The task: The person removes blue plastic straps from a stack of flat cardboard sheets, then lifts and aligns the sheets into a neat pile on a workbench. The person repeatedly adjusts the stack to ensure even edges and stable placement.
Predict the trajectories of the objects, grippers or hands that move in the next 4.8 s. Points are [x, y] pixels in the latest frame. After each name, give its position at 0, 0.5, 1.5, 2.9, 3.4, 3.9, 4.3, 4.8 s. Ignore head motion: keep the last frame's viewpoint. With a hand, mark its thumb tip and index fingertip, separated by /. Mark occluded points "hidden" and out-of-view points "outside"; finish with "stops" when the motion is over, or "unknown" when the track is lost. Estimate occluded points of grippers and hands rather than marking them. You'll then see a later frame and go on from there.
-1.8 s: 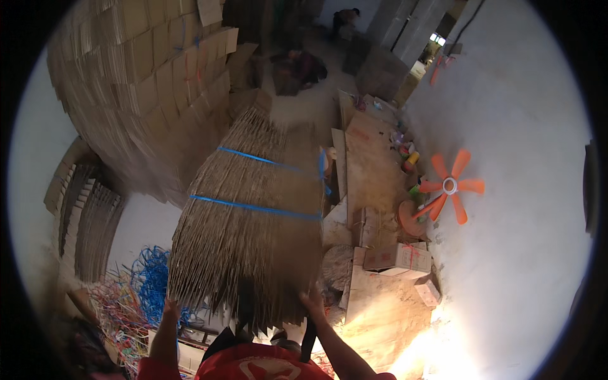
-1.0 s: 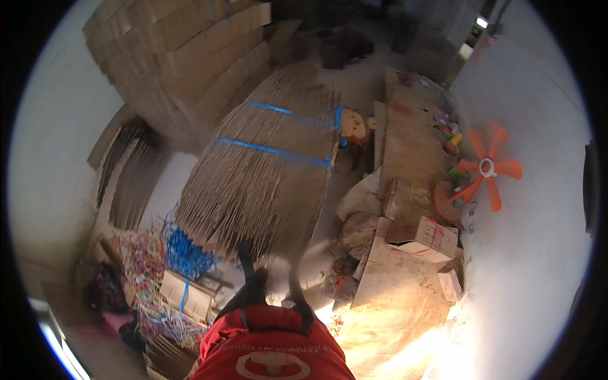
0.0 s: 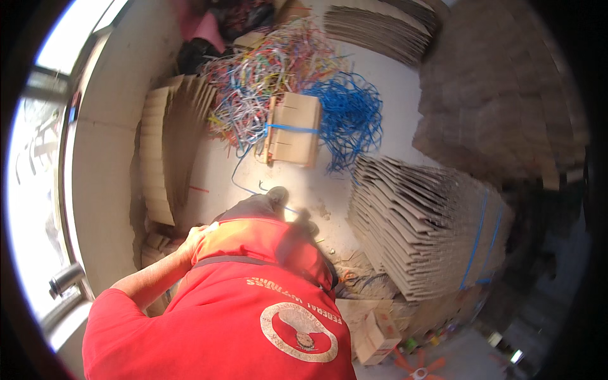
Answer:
small wooden stool with strapped cardboard seat: [294, 129] [294, 129] [294, 129] [258, 86] [240, 80] [253, 76] stops
blue plastic strap: hidden hidden hidden hidden hidden hidden [286, 144] [236, 168]
left hand: [216, 223]/[221, 231] [202, 245]/[199, 239] [252, 169]/[240, 155] [230, 90]/[227, 97] [215, 88]/[212, 80] [282, 153]/[279, 143] [287, 138]/[287, 143] [244, 122]/[241, 130]
right hand: [338, 284]/[331, 278] [339, 252]/[333, 251] [312, 167]/[330, 164] [260, 119]/[260, 120] [270, 121]/[274, 119] [322, 141]/[322, 137] [278, 168]/[274, 163] [328, 206]/[327, 206]

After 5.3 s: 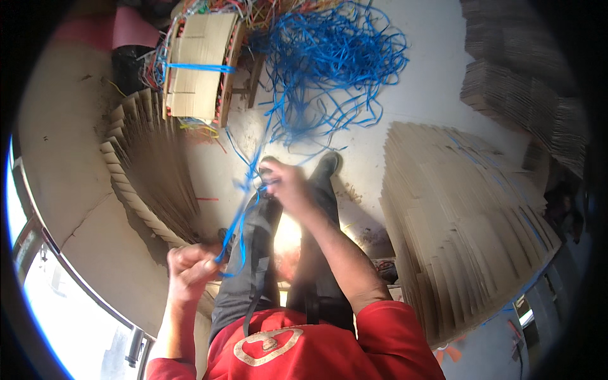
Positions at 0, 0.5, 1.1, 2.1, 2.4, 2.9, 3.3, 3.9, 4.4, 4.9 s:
blue plastic strap: [233, 228] [179, 253] [185, 197] [246, 224] [266, 218] [236, 172] [213, 100] [232, 123] stops
long blue plastic strap: hidden hidden hidden hidden hidden hidden hidden [375, 101] [271, 194] [182, 315]
left hand: [208, 261]/[210, 267] [152, 330]/[158, 324] [135, 289]/[147, 291] [186, 275]/[188, 266] [157, 269]/[157, 264] [216, 163]/[219, 160] [241, 137]/[237, 102] [263, 175]/[264, 155] [303, 200]/[307, 182] unknown
right hand: [270, 183]/[265, 162] [302, 149]/[280, 152] [264, 166]/[247, 162] [290, 181]/[280, 178] [403, 146]/[399, 147] [263, 178]/[260, 160] [367, 126]/[372, 113] [375, 101]/[379, 92] [297, 228]/[298, 210] [331, 260]/[325, 261]

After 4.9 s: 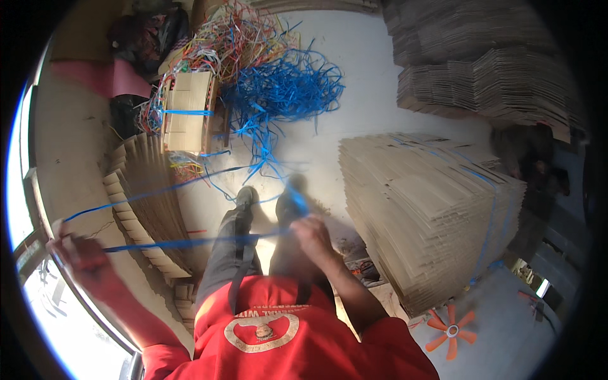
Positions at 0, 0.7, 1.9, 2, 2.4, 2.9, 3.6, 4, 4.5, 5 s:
long blue plastic strap: [190, 243] [132, 310] [317, 356] [320, 348] [318, 350] [320, 339] [300, 327] [312, 357] [320, 372] [345, 365]
left hand: [56, 248]/[60, 222] [32, 269]/[29, 261] [169, 223]/[167, 226] [186, 247]/[187, 242] [305, 337]/[310, 336] [255, 286]/[262, 288] [235, 234]/[232, 213] [339, 362]/[345, 349] [339, 374]/[334, 374] [339, 379]/[351, 369]
right hand: [299, 229]/[294, 230] [431, 230]/[431, 228] outside outside [336, 359]/[331, 356] [364, 367]/[364, 366] [357, 376]/[357, 372] [304, 354]/[297, 350] [316, 370]/[307, 369] [331, 361]/[332, 358]

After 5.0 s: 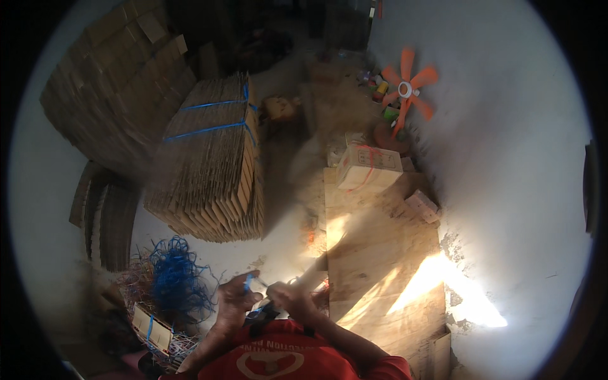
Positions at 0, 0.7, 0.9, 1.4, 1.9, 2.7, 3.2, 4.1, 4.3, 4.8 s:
long blue plastic strap: [255, 282] [235, 280] [228, 278] [225, 284] [210, 276] [222, 280] [214, 282] stops
left hand: [262, 295]/[256, 276] [230, 281]/[234, 295] [220, 280]/[227, 290] [227, 290]/[229, 295] [201, 266]/[206, 276] [185, 286]/[192, 287] [208, 286]/[208, 283] [210, 283]/[218, 276] [212, 282]/[219, 278] [216, 281]/[219, 286]
right hand: [269, 297]/[269, 294] [245, 295]/[242, 296] [242, 300]/[236, 298] [233, 295]/[231, 276] [230, 289]/[228, 294] [243, 286]/[240, 291] [231, 295]/[233, 300] [232, 287]/[233, 295] [233, 291]/[234, 298] [229, 304]/[228, 298]

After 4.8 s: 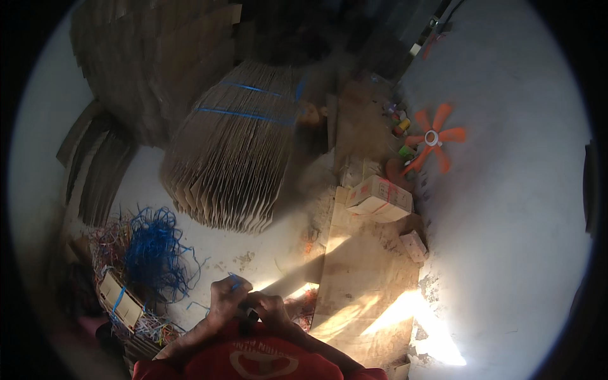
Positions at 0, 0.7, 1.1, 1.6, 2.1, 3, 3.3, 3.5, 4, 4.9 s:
left hand: [247, 287]/[248, 291] [248, 276]/[246, 288] [214, 261]/[220, 265] [243, 287]/[248, 285] [238, 284]/[239, 285] [227, 281]/[233, 290] [217, 277]/[225, 284] [204, 273]/[215, 287] [231, 279]/[237, 291] [225, 296]/[231, 301]
right hand: [248, 308]/[247, 302] [242, 302]/[235, 283] [242, 307]/[241, 302] [250, 293]/[246, 298] [260, 291]/[255, 299] [245, 305]/[244, 305] [243, 312]/[243, 313] [249, 314]/[246, 311] [235, 307]/[231, 286] [242, 307]/[242, 310]

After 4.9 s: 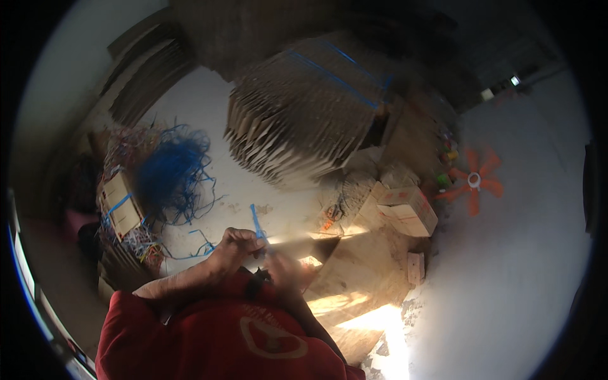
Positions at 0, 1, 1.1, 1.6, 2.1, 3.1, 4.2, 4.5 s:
long blue plastic strap: [260, 235] [245, 256] [242, 254] [241, 251] [210, 249] [298, 287] [336, 312] [334, 312]
long blue plastic strap: hidden hidden hidden hidden hidden [344, 309] [365, 328] [365, 328]
left hand: [260, 241]/[263, 248] [239, 266]/[245, 271] [237, 266]/[245, 272] [204, 217]/[211, 230] [101, 138]/[103, 129] [383, 160]/[381, 165] [373, 205]/[376, 196] [362, 239]/[372, 240]
right hand: [268, 257]/[266, 260] [247, 275]/[246, 277] [247, 278]/[247, 277] [286, 281]/[285, 275] [343, 315]/[344, 320] outside [293, 360]/[305, 370] [303, 343]/[314, 345]

